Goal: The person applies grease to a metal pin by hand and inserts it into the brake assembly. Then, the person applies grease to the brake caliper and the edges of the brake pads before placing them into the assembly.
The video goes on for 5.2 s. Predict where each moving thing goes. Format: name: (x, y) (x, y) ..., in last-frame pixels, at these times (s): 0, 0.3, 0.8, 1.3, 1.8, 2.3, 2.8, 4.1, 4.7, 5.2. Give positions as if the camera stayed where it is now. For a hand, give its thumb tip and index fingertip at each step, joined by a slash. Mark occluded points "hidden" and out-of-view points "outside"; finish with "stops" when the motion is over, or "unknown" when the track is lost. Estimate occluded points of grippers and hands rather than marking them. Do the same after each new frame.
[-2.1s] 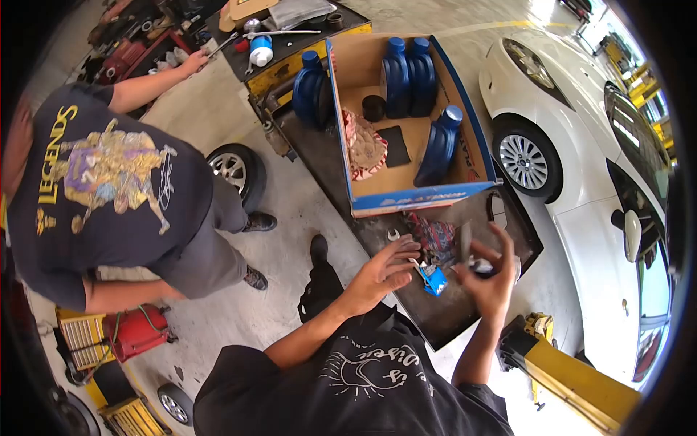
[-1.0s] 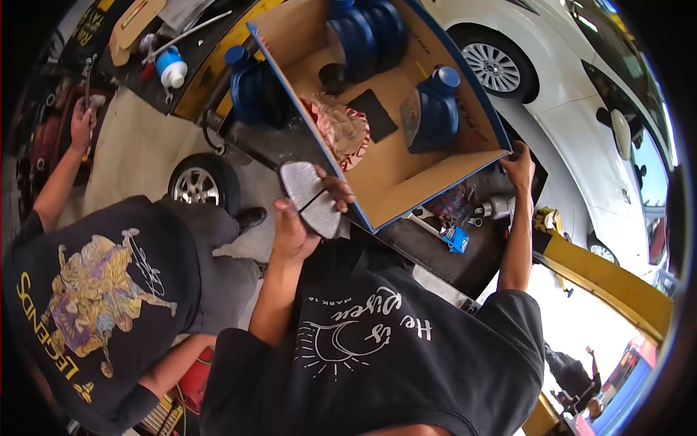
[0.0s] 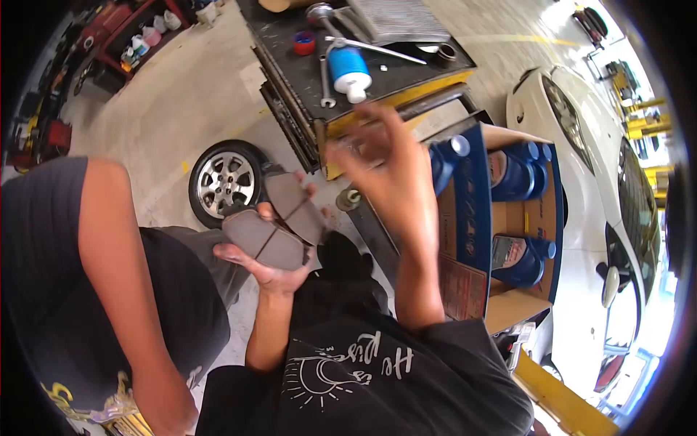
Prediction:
grey brake pad with wear clip: (265, 240) (183, 201) (124, 136) (74, 202) (54, 241) (50, 248) (47, 284) (56, 359) stops
grey brake pad: (295, 207) (200, 175) (135, 116) (72, 193) (50, 241) (50, 242) (46, 279) (56, 355) stops
small red cup of blue grease: (305, 44) (305, 44) (285, 39) (70, 137) (28, 228) (35, 221) (39, 273) (48, 336) stops
left hand: (212, 257)/(269, 219) (154, 217)/(183, 183) (104, 155)/(124, 124) (71, 217)/(71, 197) (53, 253)/(51, 241) (49, 258)/(49, 246) (48, 292)/(47, 283) (57, 365)/(56, 357) stops
right hand: (333, 158)/(362, 107) (286, 57)/(320, 35) (273, 43)/(299, 19) (70, 141)/(67, 122) (28, 227)/(22, 225) (36, 223)/(32, 221) (39, 273)/(37, 273) (49, 336)/(48, 335) stops

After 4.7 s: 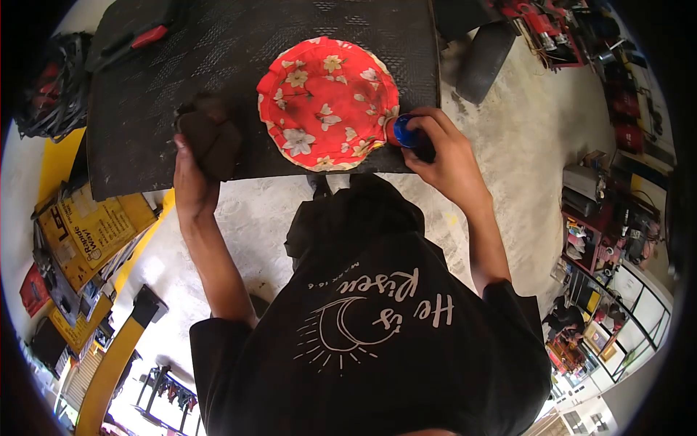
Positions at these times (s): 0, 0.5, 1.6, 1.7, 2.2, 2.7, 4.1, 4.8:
grey brake pad with wear clip: (207, 144) (228, 217) (428, 275) (430, 277) (398, 321) (367, 366) (360, 395) (373, 408)
grey brake pad: (215, 118) (210, 139) stops
left hand: (168, 135)/(201, 114) (185, 215)/(231, 178) (458, 286)/(408, 254) (460, 289)/(409, 259) (434, 318)/(371, 316) (408, 362)/(337, 365) (390, 388)/(338, 397) (391, 424)/(350, 392)
right hand: (413, 152)/(415, 126) (422, 154)/(428, 122) (466, 279)/(453, 262) (467, 289)/(449, 262) (460, 349)/(411, 322) (405, 404)/(365, 382) (398, 428)/(361, 408) outside/(349, 420)

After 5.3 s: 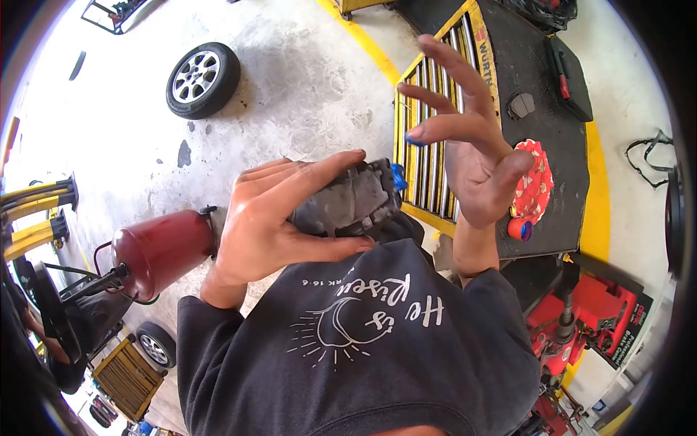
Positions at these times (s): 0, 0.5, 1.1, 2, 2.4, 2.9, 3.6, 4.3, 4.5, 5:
grey brake pad with wear clip: (346, 199) (363, 211) (381, 211) (281, 138) (276, 126) (278, 114) (284, 100) (276, 98) (268, 97) (269, 105)
left hand: (354, 244)/(353, 153) (367, 247)/(372, 163) (387, 247)/(384, 161) (218, 130)/(263, 113) (222, 115)/(250, 108) (208, 113)/(255, 100) (204, 97)/(290, 83) (195, 108)/(283, 43) (185, 118)/(264, 42) (197, 123)/(260, 48)
right hand: (547, 184)/(412, 145) (567, 198)/(428, 205) (577, 173)/(443, 184) (398, 220)/(357, 163) (382, 193)/(376, 141) (372, 178)/(365, 112) (371, 183)/(364, 112) (362, 226)/(326, 115) (339, 241)/(319, 112) (407, 261)/(338, 129)

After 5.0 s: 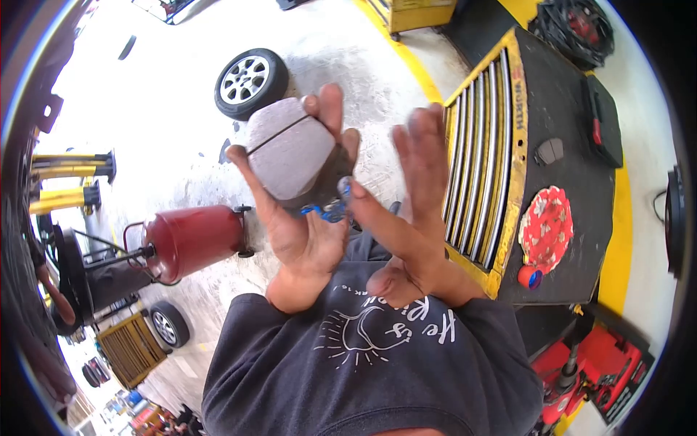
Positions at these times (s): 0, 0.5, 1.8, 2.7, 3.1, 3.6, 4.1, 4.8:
grey brake pad with wear clip: (294, 155) (384, 150) (511, 192) (454, 156) (406, 150) (287, 177) (165, 216) (48, 168)
left hand: (234, 160)/(287, 105) (364, 131)/(398, 140) (489, 148)/(534, 184) (392, 127)/(471, 122) (327, 158)/(391, 119) (230, 235)/(253, 156) (148, 260)/(150, 210) (49, 174)/(40, 176)
right hand: (372, 304)/(335, 198) (538, 283)/(553, 277) (554, 325)/(560, 256) (498, 276)/(505, 196) (484, 245)/(484, 179) (390, 222)/(387, 159) (223, 220)/(204, 175) (229, 132)/(223, 117)

